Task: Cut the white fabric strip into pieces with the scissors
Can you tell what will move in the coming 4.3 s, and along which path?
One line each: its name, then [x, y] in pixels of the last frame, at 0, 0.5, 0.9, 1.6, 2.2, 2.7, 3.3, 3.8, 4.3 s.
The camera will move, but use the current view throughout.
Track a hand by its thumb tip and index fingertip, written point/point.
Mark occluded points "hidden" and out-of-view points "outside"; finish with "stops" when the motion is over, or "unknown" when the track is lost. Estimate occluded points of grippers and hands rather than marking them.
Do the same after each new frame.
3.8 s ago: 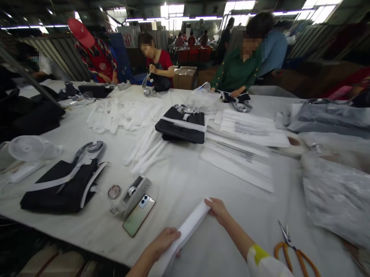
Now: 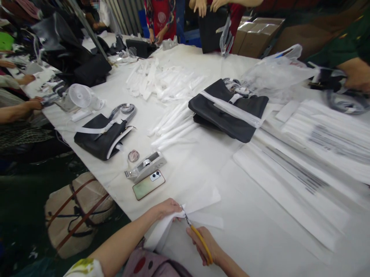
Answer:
white fabric strip bundle: [175, 215] [175, 215] [173, 215] [170, 219] [164, 223] [185, 228] [195, 241] [196, 229] [194, 229]
yellow-handled scissors: [196, 233] [194, 234] [195, 236] [188, 232] [213, 224] [219, 236] [267, 255] [249, 232] hidden
left hand: [186, 209]/[183, 216] [185, 210]/[182, 215] [184, 210]/[182, 215] [183, 214]/[179, 218] [175, 206]/[177, 208] [202, 206]/[201, 207] [191, 259]/[193, 250] [193, 232]/[189, 234] [189, 229]/[185, 234]
right hand: [188, 226]/[192, 241] [185, 221]/[189, 239] [185, 223]/[192, 240] [180, 220]/[187, 238] [200, 214]/[205, 220] [201, 209]/[212, 211] [236, 223]/[248, 226] [232, 218]/[239, 222] unknown

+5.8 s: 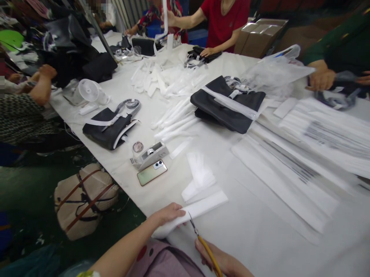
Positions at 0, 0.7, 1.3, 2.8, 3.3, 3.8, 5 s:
white fabric strip bundle: [190, 212] [190, 214] [189, 215] [178, 217] [174, 217] [170, 217] [163, 211]
yellow-handled scissors: [203, 243] [201, 239] [200, 238] hidden [195, 231] [197, 229] [230, 241]
right hand: [195, 240]/[194, 251] [198, 232]/[194, 248] [200, 234]/[194, 248] unknown

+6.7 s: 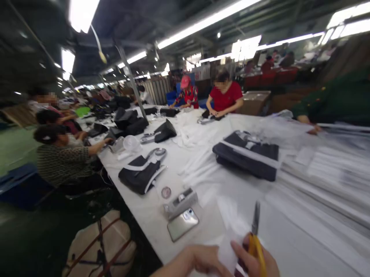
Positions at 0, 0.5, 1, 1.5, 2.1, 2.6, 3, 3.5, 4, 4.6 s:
white fabric strip bundle: [228, 254] outside outside outside outside outside outside outside outside outside
left hand: [234, 266]/[241, 265] outside outside outside outside outside outside outside outside outside

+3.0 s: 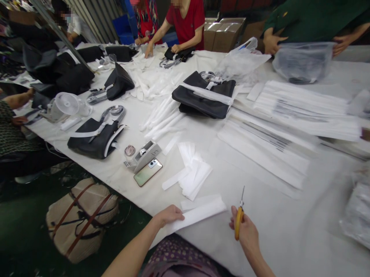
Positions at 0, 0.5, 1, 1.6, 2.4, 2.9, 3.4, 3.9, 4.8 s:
white fabric strip bundle: [188, 217] [185, 217] [183, 218] [185, 218] [179, 220] [180, 220] [176, 220] [173, 219] [173, 211]
yellow-handled scissors: [239, 215] [208, 254] [202, 244] [202, 242] [200, 238] [199, 235] [197, 233] [197, 232] [204, 213]
left hand: [184, 219]/[179, 219] [185, 215]/[181, 218] [185, 216]/[183, 207] [187, 215]/[183, 208] [186, 215]/[185, 204] [188, 216]/[186, 204] [186, 213]/[185, 199] [186, 211]/[184, 197] [180, 197]/[175, 186]
right hand: [229, 205]/[230, 213] [206, 257]/[202, 264] [197, 236]/[194, 254] [198, 234]/[194, 253] [194, 230]/[197, 253] unknown

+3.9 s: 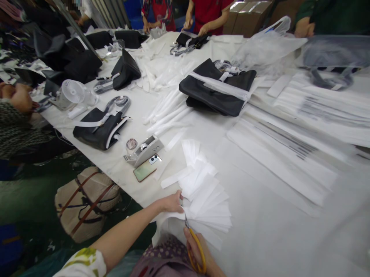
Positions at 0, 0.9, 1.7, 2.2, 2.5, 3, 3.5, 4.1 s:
white fabric strip bundle: [169, 220] [168, 215] [169, 229] [185, 226] [174, 243] [186, 226] [183, 229] [186, 229]
yellow-handled scissors: [193, 239] [202, 222] [203, 192] [231, 216] [234, 221] [237, 226] [236, 229] [239, 223]
left hand: [183, 213]/[183, 199] [177, 202]/[173, 188] [192, 186]/[184, 177] [181, 251]/[191, 240] [180, 257]/[179, 249] [181, 233]/[181, 232] [183, 224]/[181, 236] [186, 229]/[181, 235]
right hand: [186, 226]/[188, 249] [185, 220]/[191, 223] [188, 195]/[197, 188] [211, 213]/[221, 212] unknown

